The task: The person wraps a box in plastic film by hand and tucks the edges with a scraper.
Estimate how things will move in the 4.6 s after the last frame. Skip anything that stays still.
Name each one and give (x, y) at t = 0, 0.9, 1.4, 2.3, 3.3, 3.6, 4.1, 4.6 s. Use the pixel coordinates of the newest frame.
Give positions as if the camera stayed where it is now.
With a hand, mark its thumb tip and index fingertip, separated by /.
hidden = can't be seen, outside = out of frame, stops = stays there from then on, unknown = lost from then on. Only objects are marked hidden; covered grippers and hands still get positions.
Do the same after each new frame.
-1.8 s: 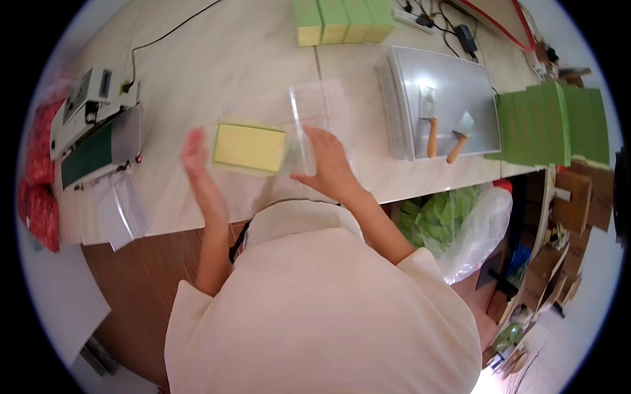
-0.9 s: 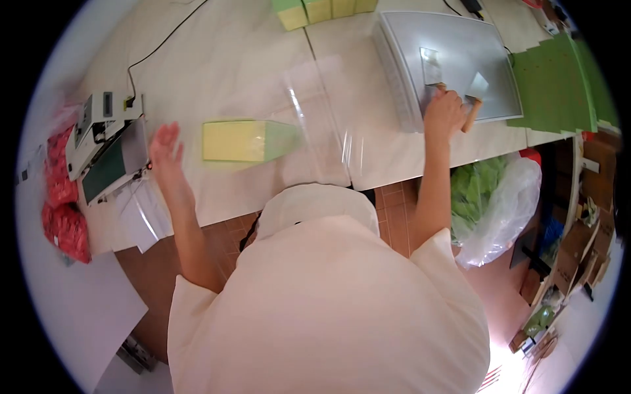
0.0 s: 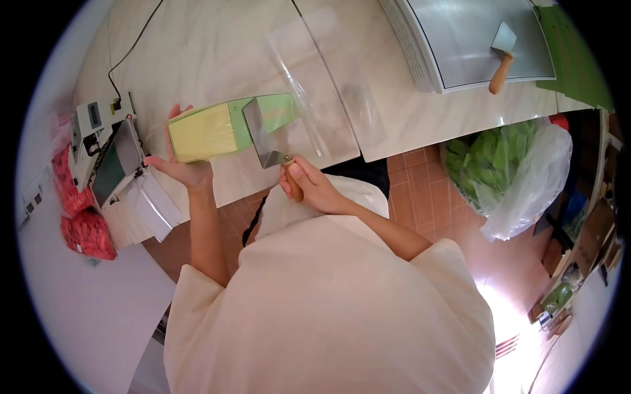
green and yellow box in plastic film: (227, 127) (187, 136) (187, 136) (203, 129) (220, 120) stops
metal scraper with wooden handle: (271, 150) (455, 35) (461, 29) stops
metal scraper with wooden handle: (504, 52) (504, 52) (506, 45) (368, 72) (283, 153) (265, 147) (264, 145) (323, 117)
left hand: (142, 161)/(173, 109) (124, 173)/(138, 128) (215, 123)/(193, 122) (194, 126)/(189, 132) (199, 124)/(195, 127) stops
right hand: (291, 163)/(283, 177) (465, 60)/(451, 66) (494, 46)/(503, 54) (388, 85)/(388, 69) (312, 165)/(303, 175) (293, 164)/(286, 172) (291, 160)/(283, 172) (347, 132)/(330, 143)

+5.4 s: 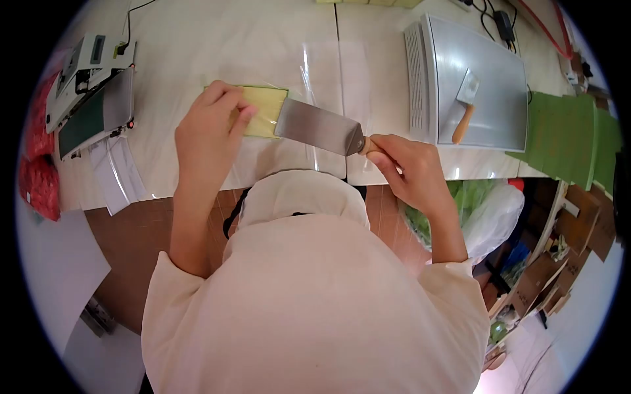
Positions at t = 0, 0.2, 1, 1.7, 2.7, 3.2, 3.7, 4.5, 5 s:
green and yellow box in plastic film: (258, 110) (249, 107) (248, 105) (250, 107) (240, 118) (252, 113) (320, 77) (245, 132) (235, 137)
metal scraper with wooden handle: (337, 134) (317, 134) (304, 135) (297, 141) (307, 118) (499, 131) (489, 133) stops
left hand: (248, 109)/(240, 105) (245, 111)/(238, 103) (237, 115)/(230, 110) (235, 106)/(233, 98) (233, 105)/(237, 86) (236, 136)/(218, 85) (323, 115)/(276, 81) (175, 144)/(188, 109) (213, 130)/(218, 134)
right hand: (370, 152)/(372, 147) (354, 147)/(360, 146) (343, 148)/(350, 144) (334, 154)/(352, 157) (338, 128)/(355, 131) (500, 140)/(492, 142) (326, 150)/(363, 100) (277, 161)/(282, 108) (465, 110)/(476, 116)

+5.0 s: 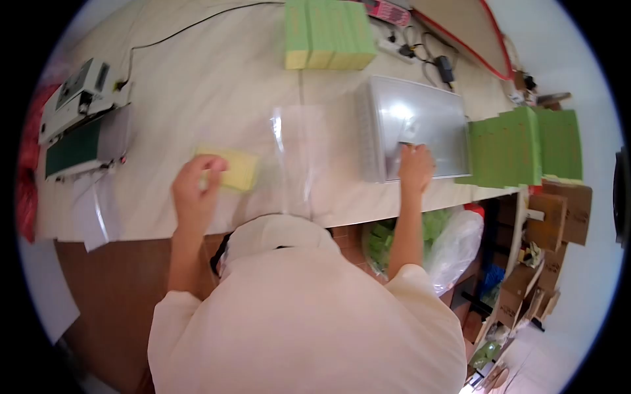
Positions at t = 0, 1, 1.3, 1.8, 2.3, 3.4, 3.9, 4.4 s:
green and yellow box in plastic film: (231, 168) (229, 164) (225, 166) (224, 163) (228, 164) (216, 161) (216, 171) (215, 171)
metal scraper with wooden handle: (408, 139) (287, 186) (271, 174) (271, 164) (302, 155) (239, 175) (237, 186) (240, 174)
left hand: (216, 161)/(217, 166) (219, 166)/(214, 162) (217, 167)/(217, 165) (217, 168)/(220, 167) (214, 168)/(215, 167) (213, 189)/(211, 158) (215, 174)/(212, 175) (217, 190)/(213, 182)
right hand: (406, 148)/(416, 151) (312, 199)/(314, 189) (293, 186)/(296, 177) (294, 173)/(296, 162) (327, 170)/(329, 159) (264, 184)/(262, 172) (258, 195)/(258, 187) (262, 184)/(263, 175)

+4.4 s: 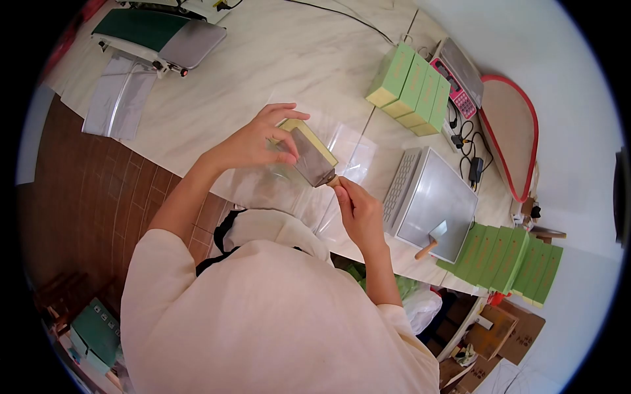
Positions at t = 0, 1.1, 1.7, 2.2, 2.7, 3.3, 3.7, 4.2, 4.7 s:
metal scraper with wooden handle: (319, 167) (335, 201) (322, 174) (338, 198) (337, 186) (313, 159) (313, 161) (320, 161) (433, 193)
left hand: (293, 167)/(292, 158) (303, 146)/(294, 140) (266, 113)/(300, 110) (264, 105)/(292, 113) (263, 103)/(291, 114) stops
right hand: (336, 187)/(338, 181) (357, 222)/(362, 215) (342, 198)/(346, 190) (354, 222)/(358, 213) (353, 210)/(358, 206) (328, 179)/(333, 175) (326, 183)/(335, 182) (335, 183)/(341, 183) (432, 201)/(425, 205)

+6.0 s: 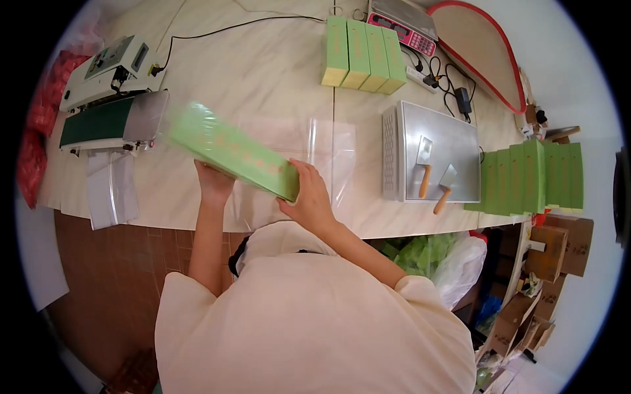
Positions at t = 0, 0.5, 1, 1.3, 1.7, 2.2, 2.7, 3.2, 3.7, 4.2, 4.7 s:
green and yellow box in plastic film: (237, 153) (268, 160) (273, 168) (273, 168) (273, 168) (273, 168) (272, 171) (273, 168) (263, 159) (270, 156) (280, 165)
metal scraper with wooden handle: (446, 187) (446, 187) (446, 187) (446, 187) (448, 185) (450, 187) (364, 182) (356, 183) (337, 172) (330, 168) (348, 171)
left hand: (211, 149)/(227, 136) (220, 142)/(244, 126) (219, 132)/(223, 121) (281, 185)/(275, 180) (300, 152)/(306, 149) (300, 151)/(289, 152) (293, 157)/(286, 158) (284, 150)/(280, 151) (279, 190)/(279, 179) (278, 167)/(272, 165) (280, 159)/(274, 157)
right hand: (279, 197)/(290, 162) (276, 183)/(302, 150) (334, 159)/(333, 152) (434, 171)/(436, 170) (444, 196)/(452, 200) (444, 195)/(448, 199) (374, 199)/(379, 191) (361, 202)/(365, 196) (337, 190)/(336, 189) (338, 195)/(339, 190) (366, 204)/(366, 196)

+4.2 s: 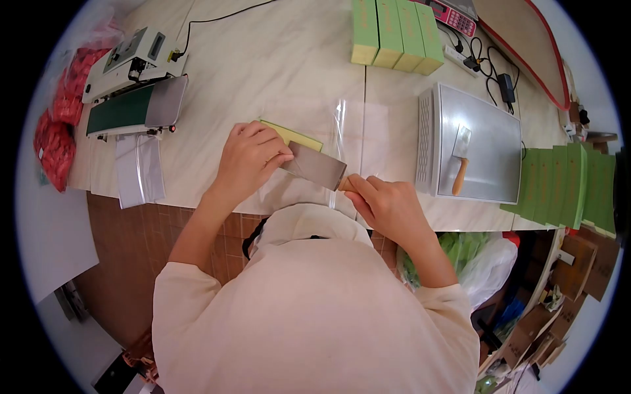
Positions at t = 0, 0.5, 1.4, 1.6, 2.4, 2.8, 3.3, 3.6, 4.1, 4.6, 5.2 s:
green and yellow box in plastic film: (289, 142) (300, 151) (293, 160) (294, 161) (283, 145) (325, 129) (363, 162) (315, 177) (322, 165) stops
metal scraper with wooden handle: (461, 156) (461, 156) (461, 156) (461, 156) (461, 156) (461, 156) (461, 156) (461, 156) (461, 156) (462, 152) (388, 216)
metal scraper with wooden handle: (327, 172) (333, 181) (285, 146) (301, 147) (488, 172) (482, 182) stops
left hand: (287, 158)/(280, 156) (291, 149)/(284, 147) (296, 133)/(299, 120) (290, 146)/(286, 146) (270, 168)/(255, 115) (326, 140)/(300, 109) (329, 177)/(322, 155) (263, 164)/(289, 146) (280, 148)/(299, 127) (353, 196)/(343, 193) (330, 180)/(325, 180)
right hand: (351, 193)/(353, 187) (383, 205)/(384, 195) (345, 173)/(350, 167) (344, 171)/(349, 169) (487, 179)/(483, 183) (453, 178)/(468, 167) (354, 186)/(386, 169) (319, 203)/(342, 166) (363, 191)/(382, 155) (459, 164)/(462, 170) (411, 237)/(416, 225)

